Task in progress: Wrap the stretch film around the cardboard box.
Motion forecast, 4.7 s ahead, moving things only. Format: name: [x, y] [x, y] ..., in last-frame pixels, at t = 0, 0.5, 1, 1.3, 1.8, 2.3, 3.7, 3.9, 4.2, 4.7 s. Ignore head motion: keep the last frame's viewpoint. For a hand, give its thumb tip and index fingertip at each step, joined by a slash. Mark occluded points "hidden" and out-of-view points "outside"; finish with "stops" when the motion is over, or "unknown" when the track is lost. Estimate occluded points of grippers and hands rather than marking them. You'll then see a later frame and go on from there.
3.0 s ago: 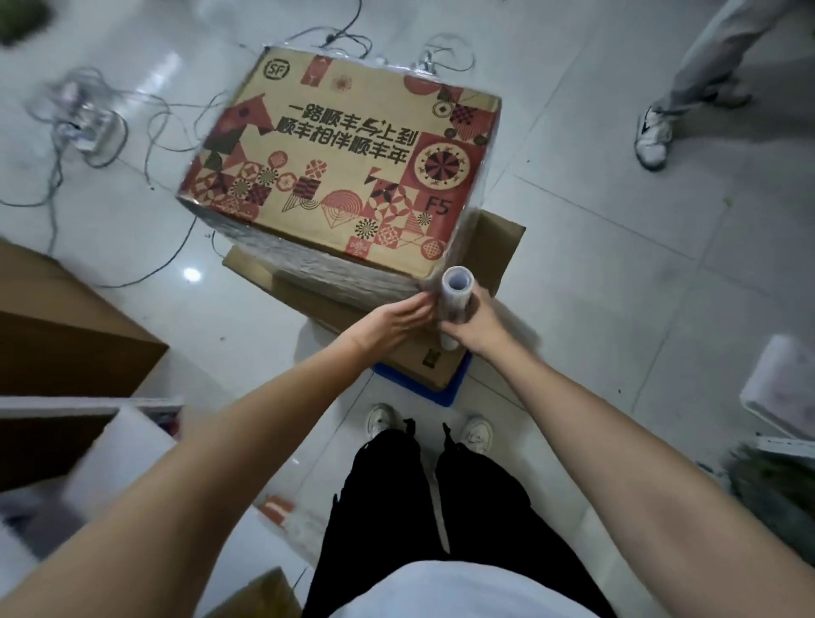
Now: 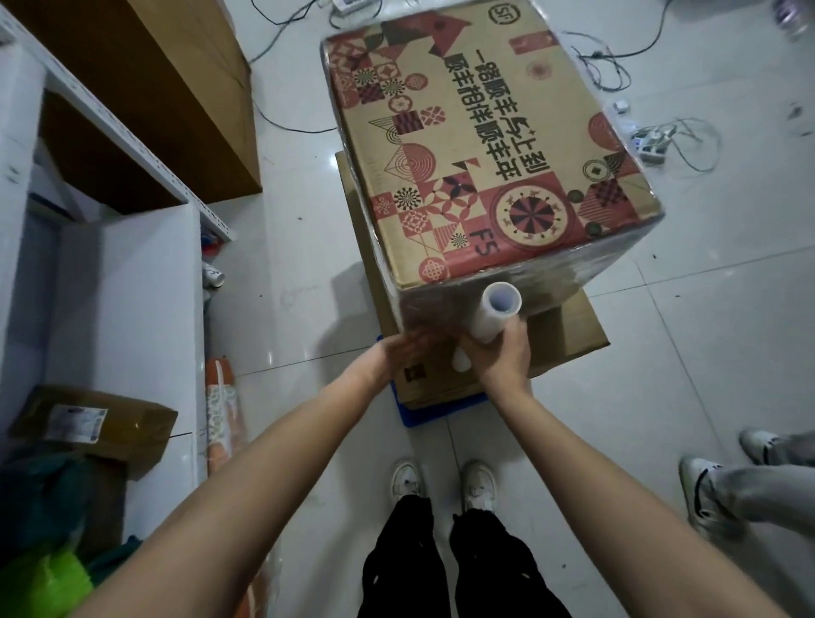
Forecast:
roll of clear stretch film: hidden [493, 319] [508, 311] [507, 307] [516, 306] [515, 309] [519, 306] [520, 305] [523, 302] [532, 305]

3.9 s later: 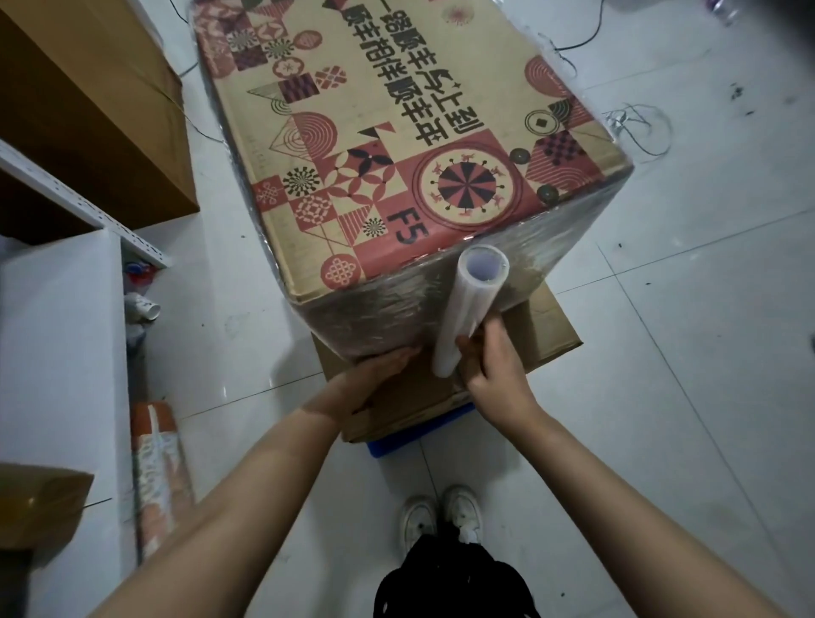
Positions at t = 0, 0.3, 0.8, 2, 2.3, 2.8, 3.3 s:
roll of clear stretch film: [466, 310] [468, 306] [482, 309] [484, 319] [501, 317] [510, 309] [538, 304]
left hand: [420, 365]/[415, 349] [417, 362]/[400, 354] [385, 385]/[384, 346] unknown
right hand: [454, 338]/[465, 312] [419, 344]/[469, 301] [442, 339]/[480, 301] [449, 341]/[462, 319] [488, 353]/[493, 320] [470, 324]/[491, 301] [519, 330]/[529, 288]

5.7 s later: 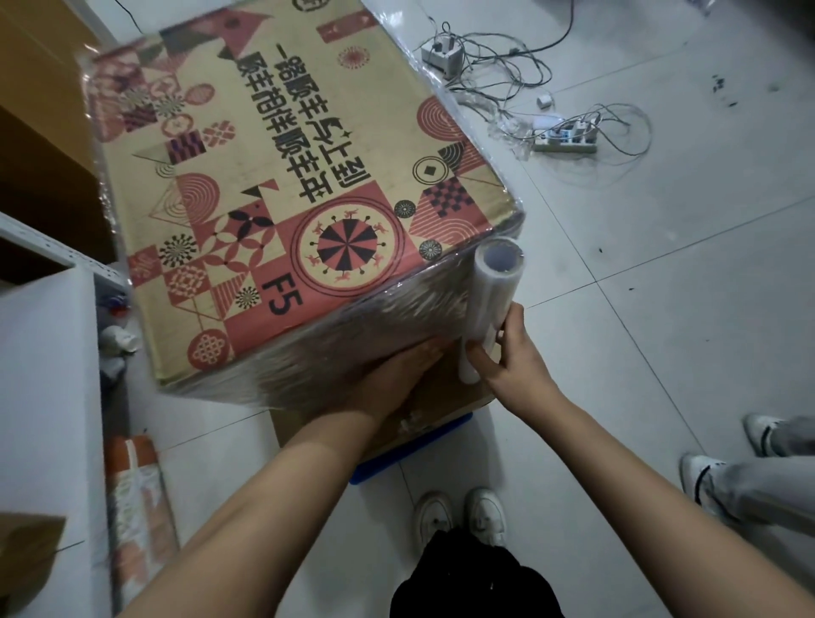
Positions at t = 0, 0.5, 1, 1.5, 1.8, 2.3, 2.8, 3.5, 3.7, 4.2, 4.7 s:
roll of clear stretch film: [485, 310] [487, 312] [489, 314] [491, 329] [489, 332] [506, 307] [525, 285] [528, 265] stops
right hand: [463, 339]/[486, 303] [472, 337]/[488, 299] [471, 342]/[490, 300] [475, 354]/[483, 305] [476, 357]/[479, 316] [488, 331]/[497, 286] [521, 313]/[500, 266] [527, 289]/[508, 252] [520, 281]/[502, 229] [528, 286]/[512, 239] [527, 285]/[510, 247]

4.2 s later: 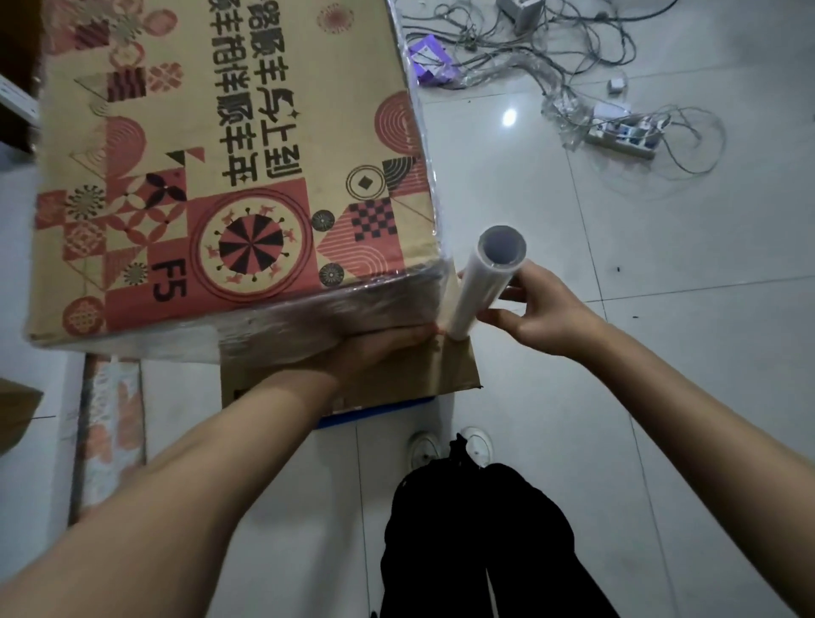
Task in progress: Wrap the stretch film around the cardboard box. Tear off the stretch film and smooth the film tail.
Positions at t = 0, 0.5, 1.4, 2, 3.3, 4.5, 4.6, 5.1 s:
roll of clear stretch film: [480, 283] [480, 286] [481, 294] [513, 290] [510, 228] [509, 180] [510, 182] [527, 177]
left hand: [440, 324]/[430, 316] [371, 365]/[420, 333] [389, 341]/[432, 297] [454, 328]/[444, 240] [479, 283]/[444, 251] [487, 216]/[437, 223] [499, 190]/[448, 185] [488, 164]/[466, 176]
right hand: [477, 313]/[468, 263] [474, 313]/[470, 268] [468, 313]/[484, 273] [511, 312]/[500, 280] [542, 229]/[502, 219] [499, 183]/[457, 162] [503, 178]/[444, 157] [524, 181]/[480, 174]

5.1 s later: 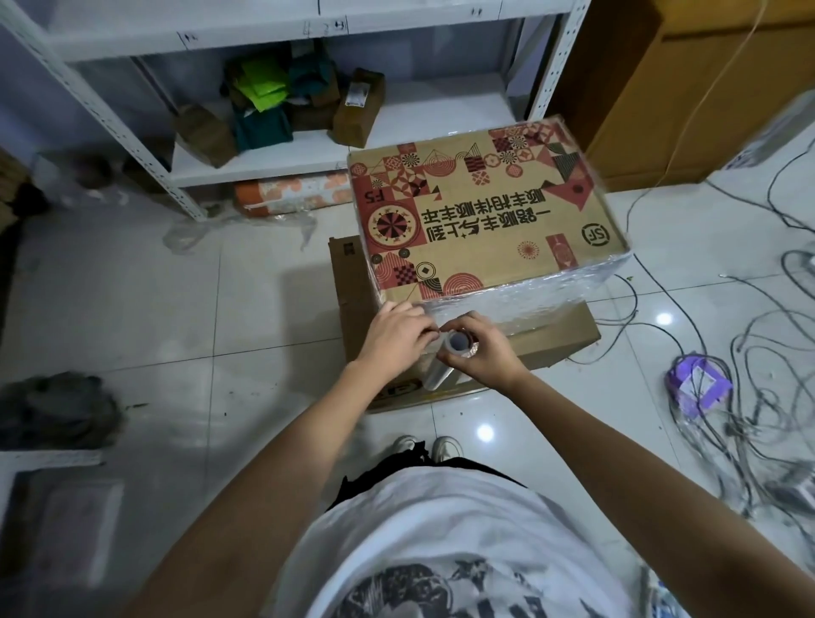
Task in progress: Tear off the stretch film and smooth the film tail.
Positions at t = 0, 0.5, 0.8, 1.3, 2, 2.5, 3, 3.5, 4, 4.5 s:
roll of clear stretch film: [444, 361] [439, 366] [437, 374] [436, 378] [435, 380] [437, 385] [438, 382] [432, 380] [434, 369] [445, 371]
left hand: [440, 329]/[438, 323] [429, 320]/[435, 323] [427, 325]/[430, 331] [429, 326]/[432, 328] [426, 327]/[433, 333] [426, 331]/[435, 338] [441, 343]/[443, 340] [429, 333]/[435, 338] [432, 339]/[436, 324] [470, 358]/[441, 338]
right hand: [439, 356]/[443, 332] [435, 350]/[440, 334] [436, 357]/[443, 346] [434, 364]/[441, 351] [431, 375]/[440, 363] [430, 379]/[442, 370] [440, 356]/[448, 337] [435, 339]/[439, 337] [447, 324]/[450, 315] [442, 339]/[460, 329]

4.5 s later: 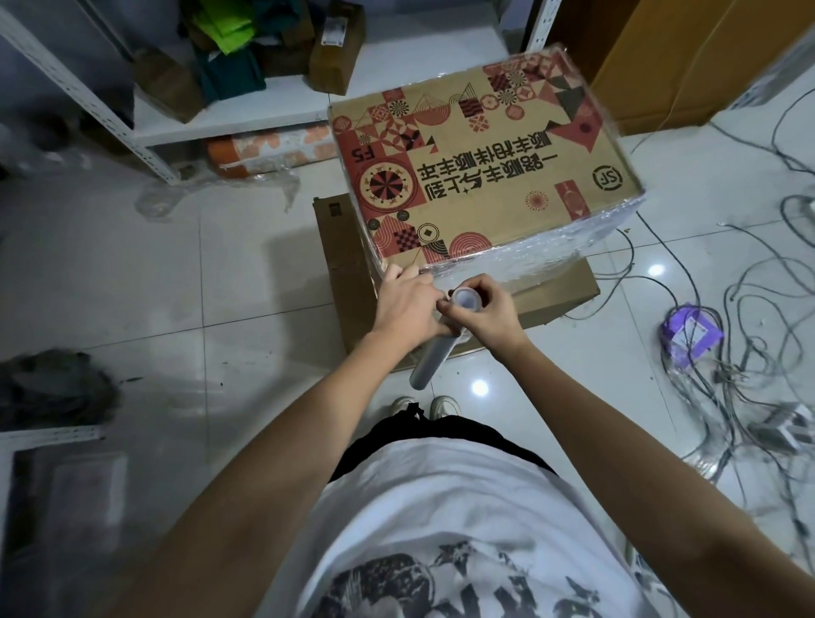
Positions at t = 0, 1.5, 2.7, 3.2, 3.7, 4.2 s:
roll of clear stretch film: [443, 339] [430, 342] [471, 334] [486, 316] [486, 324] [475, 352]
left hand: [470, 325]/[439, 303] [428, 310]/[436, 305] [404, 316]/[413, 315] [468, 350]/[476, 312] [487, 344]/[469, 313] [461, 323]/[468, 312]
right hand: [439, 306]/[458, 294] [455, 311]/[459, 318] [512, 318]/[500, 329] [480, 322]/[494, 309] [467, 372]/[479, 341] [461, 357]/[464, 357]

